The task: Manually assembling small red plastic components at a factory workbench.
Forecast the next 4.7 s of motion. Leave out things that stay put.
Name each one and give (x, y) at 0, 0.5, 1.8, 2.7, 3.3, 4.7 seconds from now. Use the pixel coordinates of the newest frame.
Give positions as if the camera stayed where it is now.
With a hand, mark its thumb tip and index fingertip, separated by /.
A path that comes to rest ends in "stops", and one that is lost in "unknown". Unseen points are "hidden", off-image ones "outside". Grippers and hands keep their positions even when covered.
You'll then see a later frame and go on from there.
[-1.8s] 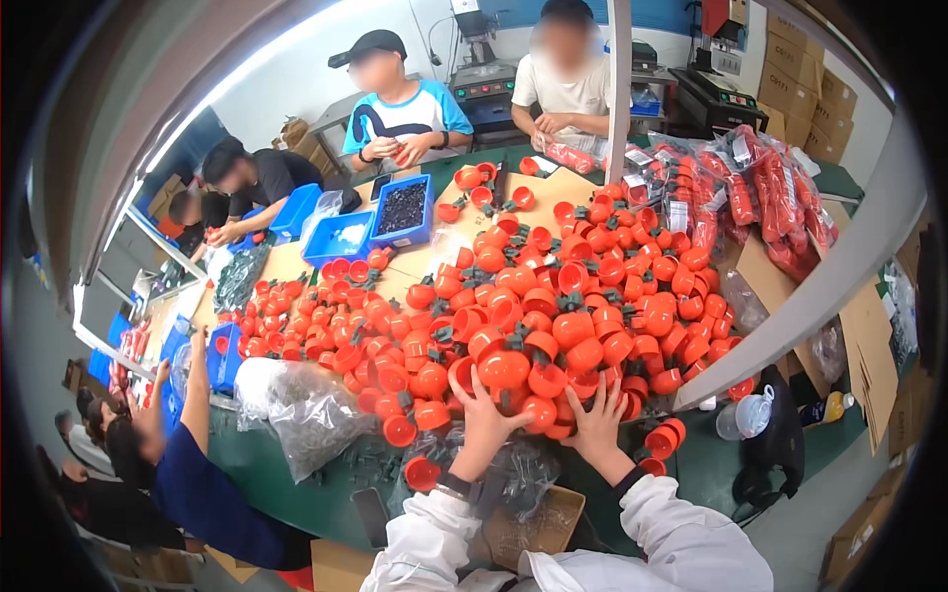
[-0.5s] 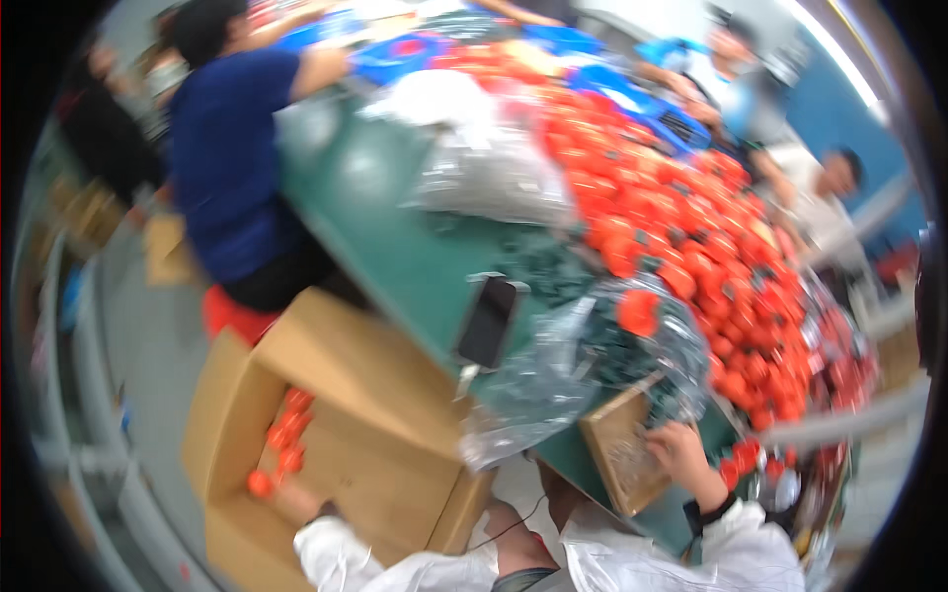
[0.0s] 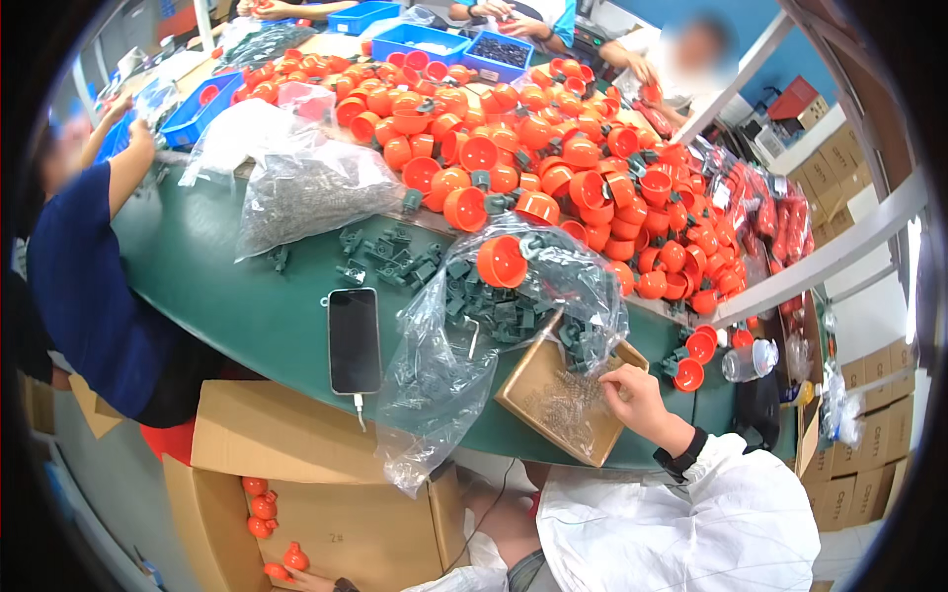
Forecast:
red plastic cup: (296, 558) (324, 546) (548, 503) (541, 505) (561, 500) (490, 493)
left hand: (355, 487)/(350, 488) (307, 555)/(312, 542) (523, 494)/(544, 472) (527, 482)/(533, 472) (546, 482)/(536, 468) (464, 490)/(477, 465)
right hand: (607, 390)/(604, 385) (589, 425)/(591, 419) (584, 464)/(572, 457) (590, 410)/(592, 405) (577, 475)/(574, 467) (442, 353)/(394, 338)

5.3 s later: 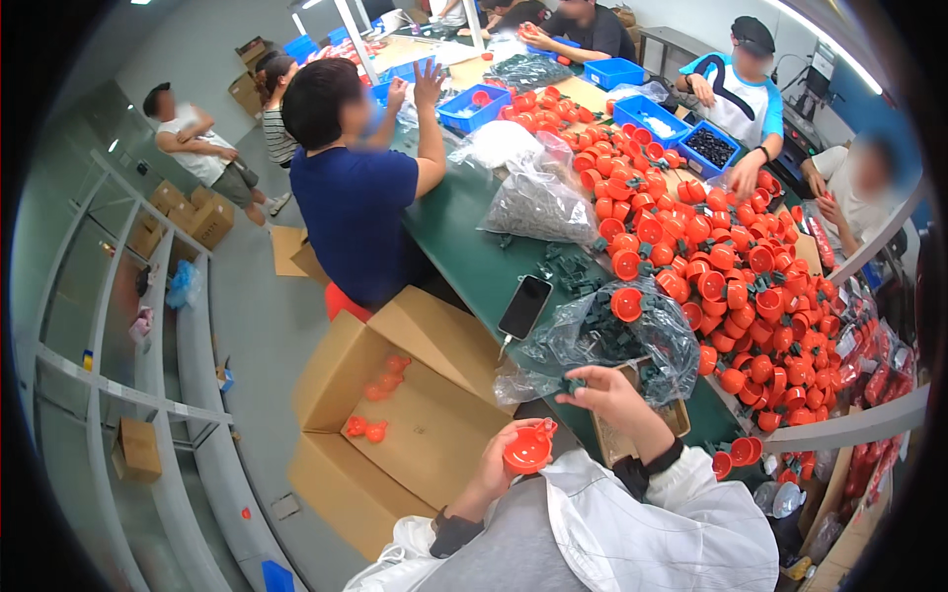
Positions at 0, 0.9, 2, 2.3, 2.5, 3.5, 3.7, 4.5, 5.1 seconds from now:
red plastic cup: (527, 450) (547, 441) (649, 330) (711, 284) hidden hidden hidden hidden hidden
red plastic cup: (375, 432) (375, 432) (375, 432) (375, 432) (379, 426) (482, 417) (524, 428) (532, 432) (536, 436)
dark green plastic clip: (569, 386) (574, 424) (721, 302) (738, 284) hidden hidden hidden hidden hidden
left hand: (512, 430)/(540, 421) (526, 416)/(554, 416) (483, 407)/(480, 397) (386, 435)/(383, 430) (384, 434)/(369, 423) (464, 410)/(482, 410) (502, 415)/(517, 416) (532, 403)/(543, 406) (539, 400)/(550, 408)
right hand: (575, 392)/(565, 376) (579, 432)/(564, 408) (670, 343)/(661, 343) (732, 293)/(739, 287) (634, 410)/(636, 402) (619, 395)/(624, 386) (614, 365)/(615, 361) (620, 426)/(626, 427) (591, 402)/(598, 401)

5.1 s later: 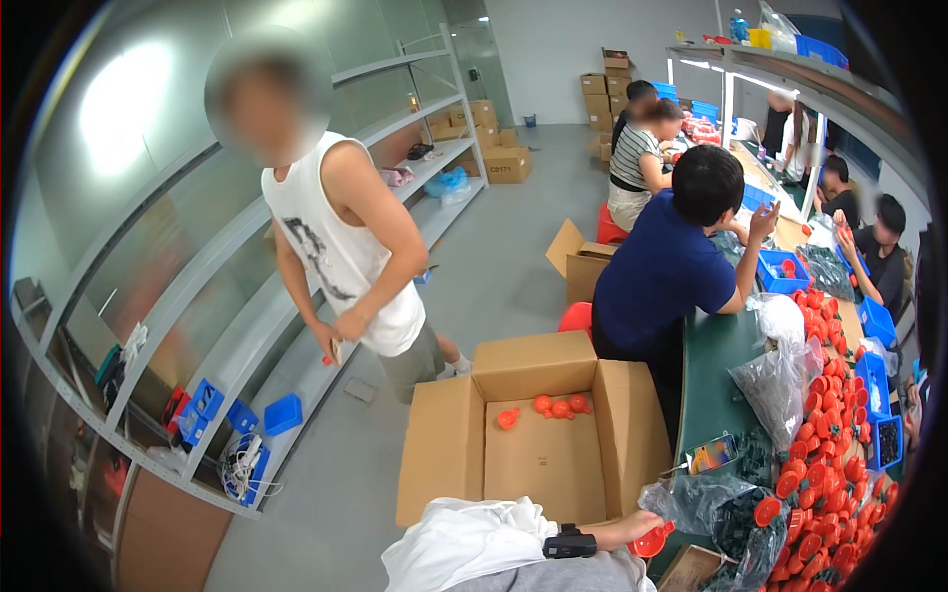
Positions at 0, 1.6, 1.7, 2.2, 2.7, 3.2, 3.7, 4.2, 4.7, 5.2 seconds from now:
red plastic cup: (649, 540) (714, 586) outside outside outside (724, 582) outside (758, 583) (750, 579) (733, 574)
left hand: (662, 521)/(660, 533) (650, 559)/(655, 558) (646, 558)/(652, 557) (660, 574)/(657, 574) (644, 567)/(641, 568) (672, 568)/(659, 574) (686, 574)/(673, 585) (688, 571)/(681, 585) (684, 570)/(666, 581) (672, 563)/(668, 571)
right hand: (666, 557)/(670, 561) (661, 568)/(661, 566) (659, 569)/(661, 567) outside (686, 575)/(689, 572) (687, 579)/(690, 575) (689, 589)/(686, 585) (695, 586)/(697, 582) (688, 582)/(685, 579) (684, 589)/(692, 585)

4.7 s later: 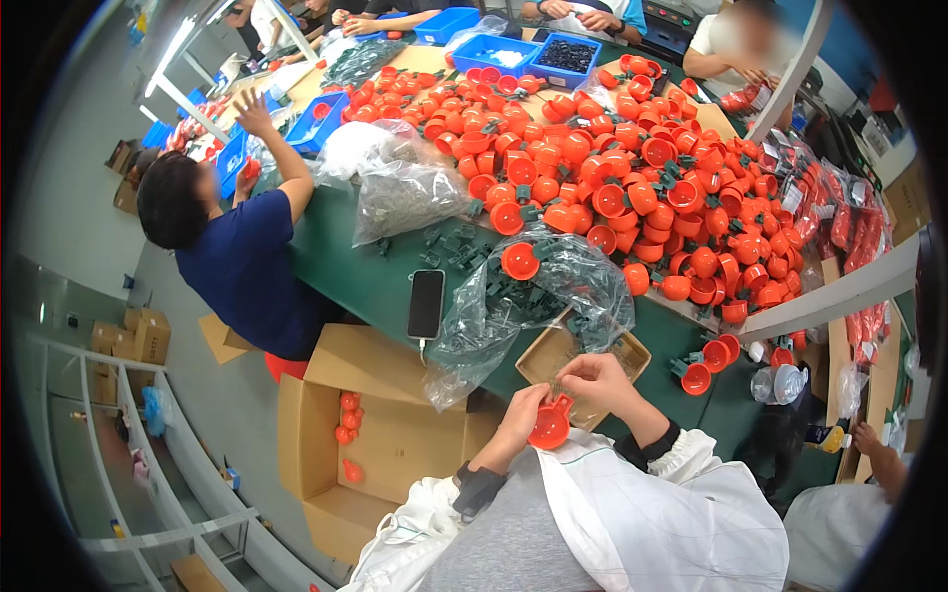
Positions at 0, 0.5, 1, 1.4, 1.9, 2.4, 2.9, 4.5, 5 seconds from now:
red plastic cup: (548, 425) (539, 427) (523, 422) (502, 435) (487, 439) (495, 443) (494, 446) (554, 283) hidden
dark green plastic clip: hidden hidden hidden (512, 299) (516, 394) (511, 414) (509, 420) hidden hidden
left hand: (545, 380)/(550, 402) (529, 393)/(539, 397) (511, 399)/(522, 390) (479, 420)/(486, 402) (454, 417)/(490, 406) (458, 421)/(498, 417) (461, 422)/(495, 417) (417, 424)/(418, 419) (363, 464)/(353, 469)
right hand: (561, 382)/(559, 380) (562, 401)/(560, 393) (531, 365)/(532, 353) (524, 303)/(518, 297) (525, 404)/(506, 377) (525, 420)/(499, 406) (520, 422)/(496, 410) (582, 293)/(575, 285) (596, 362)/(595, 357)

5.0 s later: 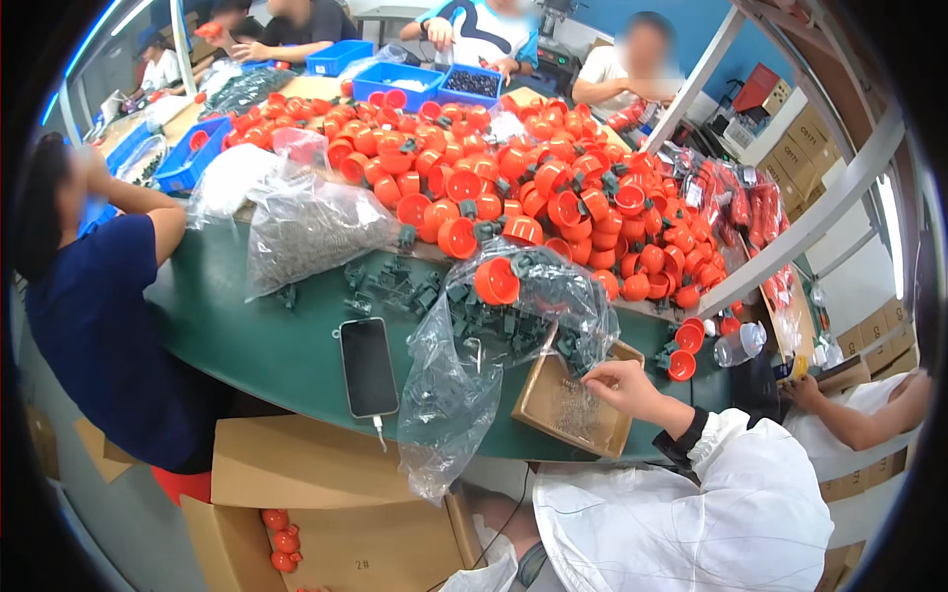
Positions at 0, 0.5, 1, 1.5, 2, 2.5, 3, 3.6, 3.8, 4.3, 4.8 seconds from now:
red plastic cup: (338, 591) (367, 568) (565, 471) (623, 447) (611, 444) (593, 454) (560, 459) (575, 456) (584, 447) (622, 428) (632, 423)
tangle of small metal springs: hidden hidden hidden hidden hidden hidden hidden hidden (611, 375) (597, 392) (600, 383)
left hand: (316, 587)/outside (338, 560)/(343, 550) (530, 463)/(514, 455) (571, 435)/(570, 428) (560, 426)/(558, 416) (546, 435)/(544, 424) (531, 433)/(525, 433) (554, 431)/(550, 435) (549, 427)/(555, 426) (602, 398)/(597, 411) (596, 390)/(607, 405)
right hand: (593, 381)/(589, 377) (564, 397)/(563, 394) (587, 446)/(586, 444) (614, 420)/(604, 414) (589, 420)/(579, 417) (568, 428)/(565, 420) (615, 373)/(613, 372) (613, 377)/(611, 375) (618, 374)/(616, 366) (608, 391)/(597, 387) (615, 387)/(607, 382)

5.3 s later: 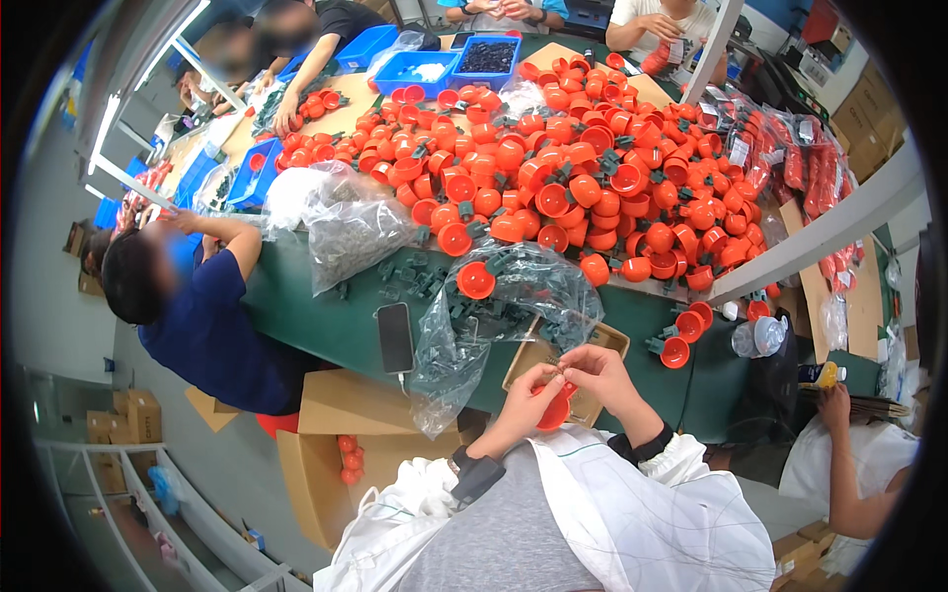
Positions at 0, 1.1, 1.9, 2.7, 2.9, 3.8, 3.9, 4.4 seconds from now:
red plastic cup: (552, 410) (546, 411) (537, 419) (539, 419) (535, 406) (536, 405) (528, 408) (530, 441)
left hand: (562, 380)/(562, 373) (559, 383)/(559, 384) (555, 393)/(555, 398) (552, 383)/(558, 397) (535, 370)/(551, 385) (527, 378)/(542, 373) (521, 379)/(537, 372) (515, 419)/(529, 410)
right hand: (568, 372)/(564, 364) (564, 376)/(562, 377) (561, 377)/(559, 384) (560, 380)/(560, 376) (572, 369)/(570, 359) (571, 392)/(570, 378) (582, 404)/(581, 397) (566, 415)/(564, 410)

